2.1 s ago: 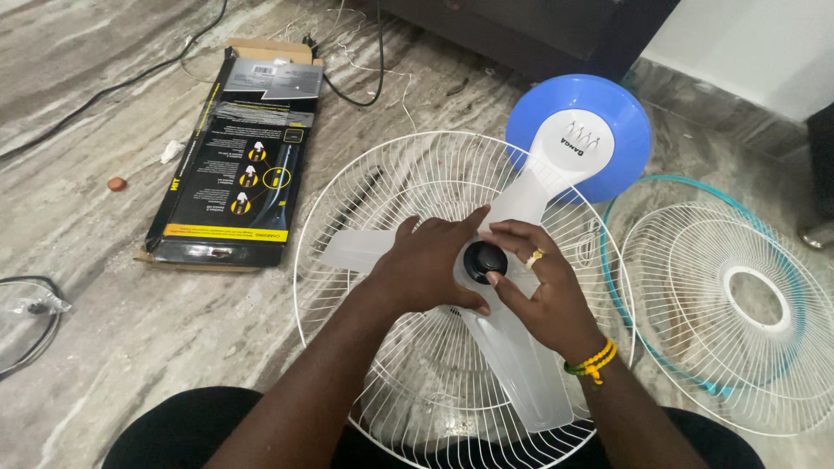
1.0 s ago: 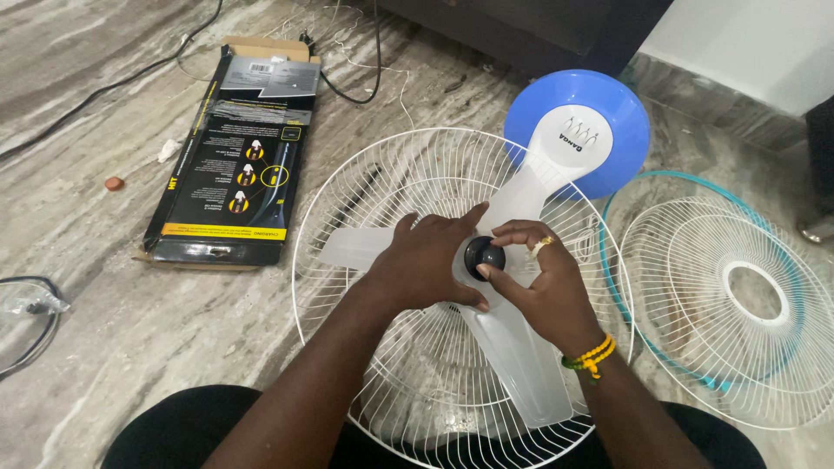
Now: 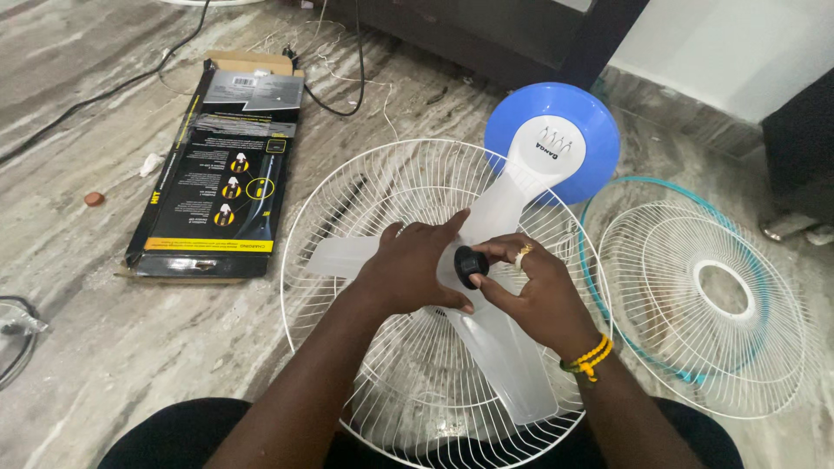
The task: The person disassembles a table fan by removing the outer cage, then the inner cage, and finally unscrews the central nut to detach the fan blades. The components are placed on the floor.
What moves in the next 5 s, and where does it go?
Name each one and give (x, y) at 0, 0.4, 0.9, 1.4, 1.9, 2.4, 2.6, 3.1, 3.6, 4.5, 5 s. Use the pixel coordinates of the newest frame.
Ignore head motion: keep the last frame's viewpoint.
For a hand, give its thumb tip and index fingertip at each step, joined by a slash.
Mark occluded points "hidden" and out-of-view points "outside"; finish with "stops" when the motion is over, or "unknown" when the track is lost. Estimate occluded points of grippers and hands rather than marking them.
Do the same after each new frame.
black round blade nut: (470, 266) (501, 252) (575, 243) (643, 251) (766, 317) (764, 360) (736, 375) (692, 360) (689, 317) (660, 329) (657, 319)
white wire front grille: (708, 301) (708, 301) (708, 301) (708, 301) (708, 301) (708, 301) (708, 301) (706, 280) (699, 244) stops
teal plastic rim ring: (675, 280) (675, 280) (675, 280) (675, 280) (675, 280) (675, 280) (675, 280) (681, 269) (678, 241) stops
left hand: (469, 318)/(463, 211) (471, 315)/(462, 215) (475, 311)/(466, 219) (491, 293)/(481, 216) (678, 392)/(669, 322) (716, 374)/(694, 338) (703, 368)/(673, 317) (676, 349)/(633, 307) (672, 335)/(636, 302) (630, 331)/(621, 320) (649, 324)/(649, 321)
right hand: (474, 282)/(477, 252) (517, 267)/(507, 234) (589, 268)/(579, 231) (659, 289)/(637, 241) (750, 343)/(769, 300) (744, 372)/(776, 344) (722, 385)/(757, 369) (682, 369)/(692, 352) (679, 331)/(689, 307) (664, 342)/(675, 327) (658, 337)/(665, 319)

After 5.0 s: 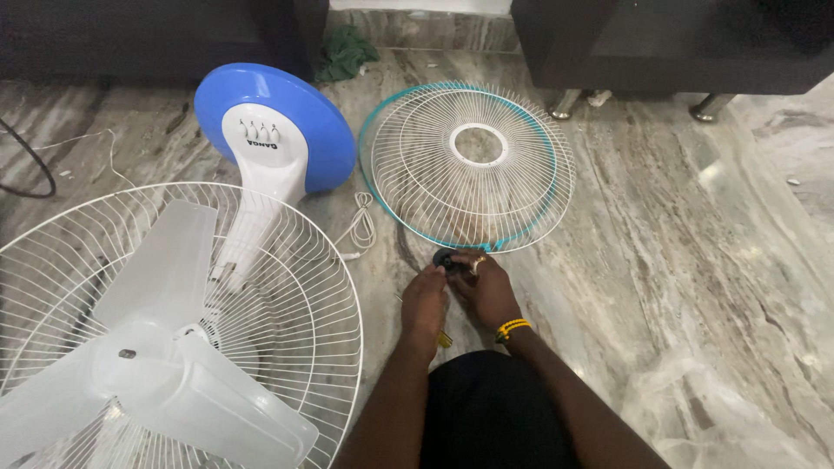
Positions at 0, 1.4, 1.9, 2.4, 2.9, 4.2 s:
translucent three-blade fan propeller: (132, 358) (132, 358) (132, 358) (132, 358) (121, 355) (111, 359)
left hand: (441, 271)/(446, 265) (135, 226)/(140, 187) outside (47, 344)/(27, 306) (67, 343)/(88, 356) (83, 343)/(94, 365)
right hand: (453, 279)/(453, 258) (276, 194)/(262, 179) (106, 239)/(87, 232) (119, 298)/(124, 287) (146, 334)/(164, 302) (117, 355)/(124, 318)

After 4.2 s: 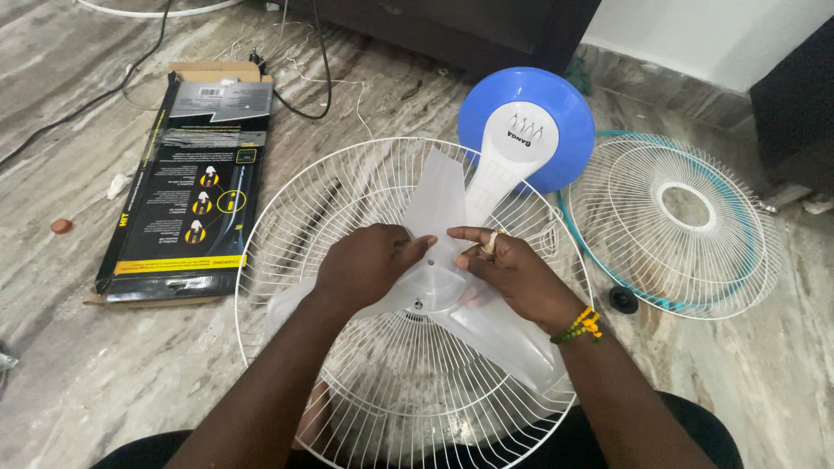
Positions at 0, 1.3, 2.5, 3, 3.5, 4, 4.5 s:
translucent three-blade fan propeller: (430, 263) (436, 259) (455, 245) (449, 184) (458, 232) (468, 236) (510, 146)
left hand: (430, 244)/(406, 263) (438, 237)/(412, 259) (455, 212)/(426, 206) (396, 180)/(396, 162) (305, 246)/(381, 214) (363, 287)/(393, 212) (240, 165)/(328, 143)
right hand: (457, 263)/(445, 237) (466, 259)/(452, 231) (607, 323)/(485, 324) (581, 319)/(513, 261) (522, 336)/(524, 227) (535, 308)/(547, 228) (570, 281)/(566, 227)

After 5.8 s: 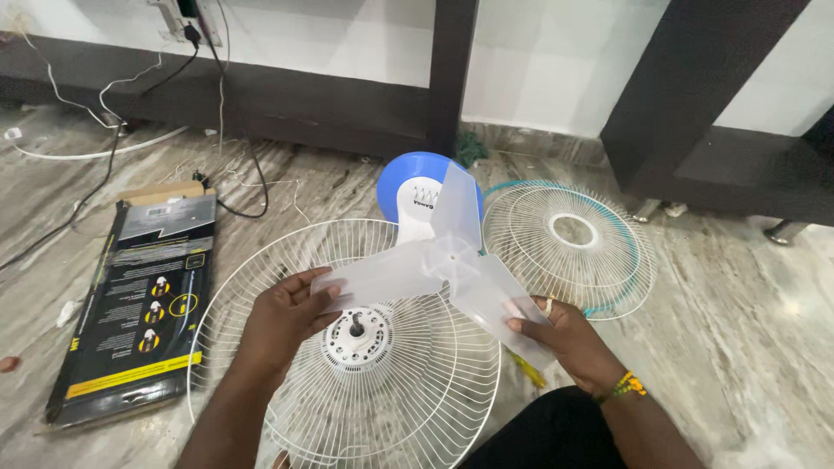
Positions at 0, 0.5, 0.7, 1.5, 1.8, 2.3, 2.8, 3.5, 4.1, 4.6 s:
translucent three-blade fan propeller: (452, 257) (502, 255) (527, 253) (608, 248) (626, 256) (624, 281) (597, 275) (588, 277) stops
left hand: (330, 289)/(330, 274) (396, 284)/(391, 262) (436, 281)/(421, 254) (523, 289)/(508, 240) (540, 294)/(526, 261) (539, 297)/(533, 284) (523, 284)/(513, 273) (520, 280)/(516, 267) (522, 285)/(516, 264) (525, 281)/(520, 257)
right hand: (512, 322)/(506, 313) (561, 321)/(555, 305) (587, 317)/(579, 302) (662, 311)/(654, 300) (679, 317)/(676, 309) (673, 332)/(676, 328) (655, 319)/(647, 311) (638, 324)/(633, 315) (636, 327)/(633, 319) (636, 315)/(634, 307)

